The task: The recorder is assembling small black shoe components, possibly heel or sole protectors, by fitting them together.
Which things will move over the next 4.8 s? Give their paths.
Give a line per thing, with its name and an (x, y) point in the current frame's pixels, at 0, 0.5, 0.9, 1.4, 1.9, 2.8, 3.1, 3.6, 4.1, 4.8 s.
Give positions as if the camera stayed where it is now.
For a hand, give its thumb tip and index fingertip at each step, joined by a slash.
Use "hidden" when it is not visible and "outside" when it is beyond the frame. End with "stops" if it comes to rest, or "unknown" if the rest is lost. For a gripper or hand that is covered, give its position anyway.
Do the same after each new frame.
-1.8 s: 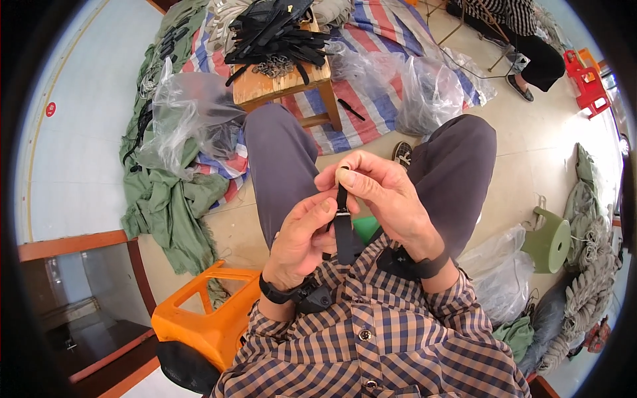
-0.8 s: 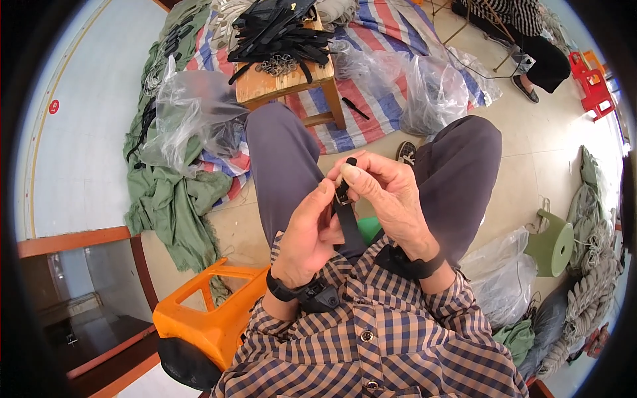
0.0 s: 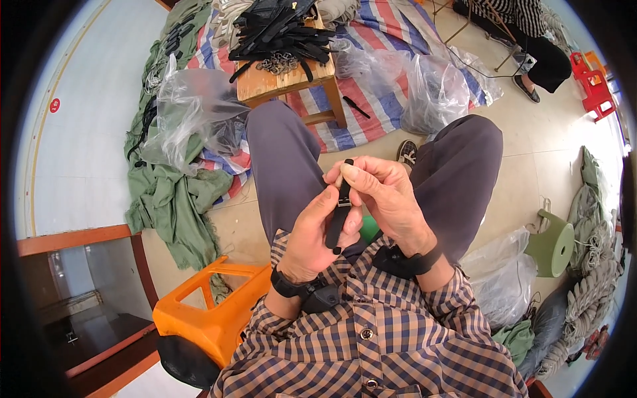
black strap with small metal buckle: (343, 203) (355, 209) (342, 202) (328, 190) (319, 200) (325, 201) (326, 199) (335, 202) (355, 193) (345, 193)
left hand: (327, 184)/(351, 199) (343, 210)/(355, 195) (333, 205)/(342, 188) (318, 197)/(325, 186) (309, 194)/(317, 191) (307, 191)/(323, 191) (306, 185)/(322, 185) (324, 188)/(334, 194) (352, 197)/(343, 183) (358, 196)/(338, 190)
right hand: (352, 169)/(338, 180) (353, 177)/(345, 198) (339, 178)/(322, 179) (333, 195)/(335, 189) (331, 192)/(335, 201) (335, 209)/(333, 197) (340, 208)/(339, 193) (358, 180)/(357, 148) (366, 171)/(359, 162) (352, 178)/(349, 177)

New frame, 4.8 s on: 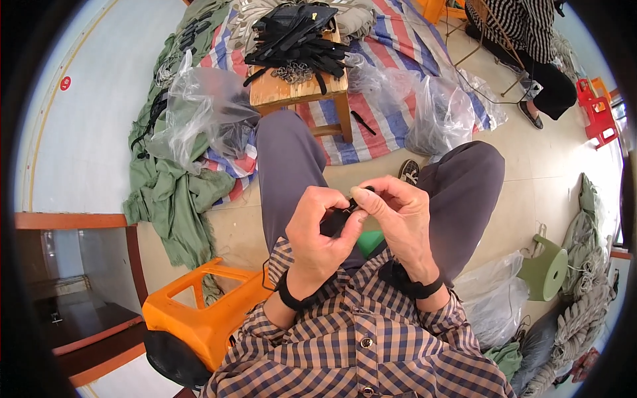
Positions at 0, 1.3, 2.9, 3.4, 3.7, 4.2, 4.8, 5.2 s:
left hand: (362, 211)/(343, 204) (359, 211)/(339, 198) (348, 212)/(339, 205) (349, 207)/(340, 200) (357, 214)/(344, 205) (364, 219)/(350, 208) (357, 218)/(343, 208) (350, 210)/(342, 204)
right hand: (359, 193)/(355, 192) (360, 194)/(358, 187) (360, 189)/(356, 183) (362, 189)/(358, 183) (372, 185)/(361, 184) (376, 186)/(362, 182) (372, 187)/(362, 183) (367, 191)/(360, 187)

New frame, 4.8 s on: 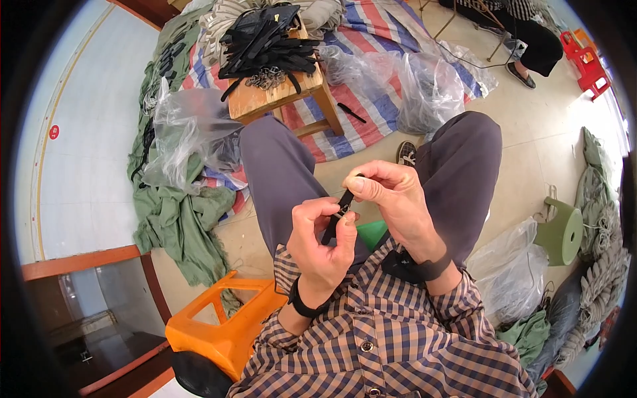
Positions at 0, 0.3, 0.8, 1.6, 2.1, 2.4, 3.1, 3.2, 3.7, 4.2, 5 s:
black strap with small metal buckle: (341, 210) (334, 205) (331, 203) (336, 196) (340, 195) (342, 194) (342, 204) (341, 204) (340, 210) (344, 211) (342, 215)
left hand: (348, 214)/(331, 207) (339, 207)/(329, 203) (337, 202)/(327, 198) (342, 197)/(332, 192) (348, 199)/(336, 191) (343, 200)/(336, 189) (337, 205)/(335, 203) (339, 207)/(335, 203) (337, 216)/(331, 209) (345, 216)/(334, 210) (354, 228)/(338, 221)
right hand: (354, 181)/(346, 178) (350, 186)/(343, 183) (347, 191)/(343, 186) (353, 196)/(348, 183) (353, 192)/(348, 179) (356, 187)/(350, 175) (350, 187)/(347, 178) (349, 185)/(345, 177) (345, 202)/(338, 190) (346, 187)/(343, 186) (340, 190)/(336, 190)

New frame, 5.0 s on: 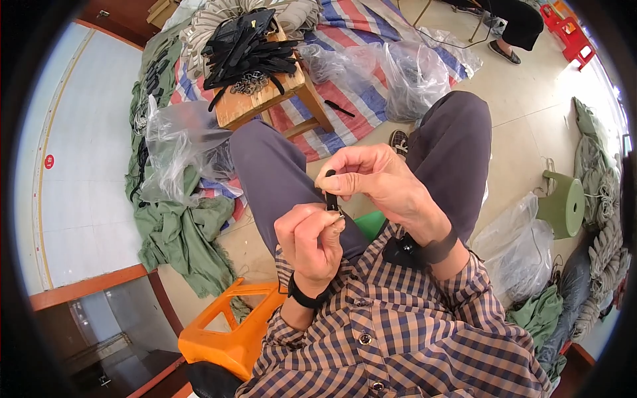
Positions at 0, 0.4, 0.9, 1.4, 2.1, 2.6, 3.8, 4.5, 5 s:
black strap with small metal buckle: (333, 207) (334, 208) (331, 208) (330, 210) (327, 206) (327, 205) (320, 209) (321, 205) (324, 210)
left hand: (346, 218)/(330, 214) (345, 219)/(331, 216) (343, 222)/(324, 216) (337, 216)/(322, 213) (332, 213)/(320, 209) (331, 213)/(315, 210) (328, 212)/(312, 205) (327, 210)/(310, 204) (325, 215)/(312, 213)
right hand: (328, 182)/(324, 183) (326, 187)/(319, 183) (326, 185)/(321, 182) (327, 189)/(324, 185) (326, 186)/(322, 183) (324, 185)/(321, 182) (329, 204)/(323, 194) (331, 195)/(321, 185) (332, 208)/(329, 196)

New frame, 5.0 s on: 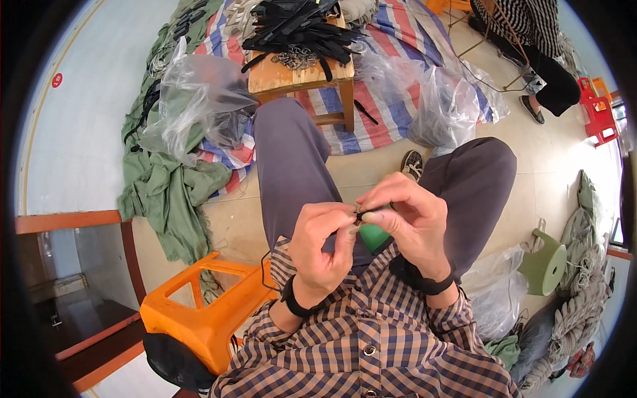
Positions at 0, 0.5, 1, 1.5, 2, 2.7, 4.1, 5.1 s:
black strap with small metal buckle: (358, 216) (360, 209) (363, 212) (396, 191) (538, 217) (541, 227) (466, 207) (469, 219)
left hand: (355, 220)/(346, 215) (356, 215)/(353, 211) (363, 223)/(359, 219) (400, 197)/(394, 184) (551, 217)/(552, 207) (620, 220)/(610, 212) (469, 212)/(463, 197) (462, 222)/(464, 217)
right hand: (368, 216)/(368, 203) (372, 195)/(366, 189) (374, 186)/(367, 186) (409, 169)/(403, 164) (555, 212)/(548, 210) (556, 229)/(555, 221) (487, 198)/(479, 196) (486, 204)/(477, 200)

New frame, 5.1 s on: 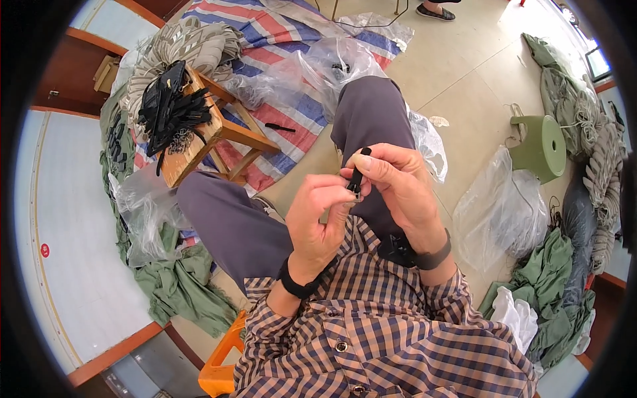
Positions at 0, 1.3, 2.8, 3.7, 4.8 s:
black strap with small metal buckle: (355, 187) (326, 191) (296, 215) (292, 218) (287, 222)
left hand: (350, 194)/(346, 189) (323, 199)/(316, 194) (294, 219)/(288, 214) (291, 222)/(288, 218) (286, 222)/(284, 220)
right hand: (363, 160)/(353, 163) (333, 172)/(329, 180) (299, 197)/(303, 195) (295, 205)/(304, 212) (294, 214)/(292, 205)

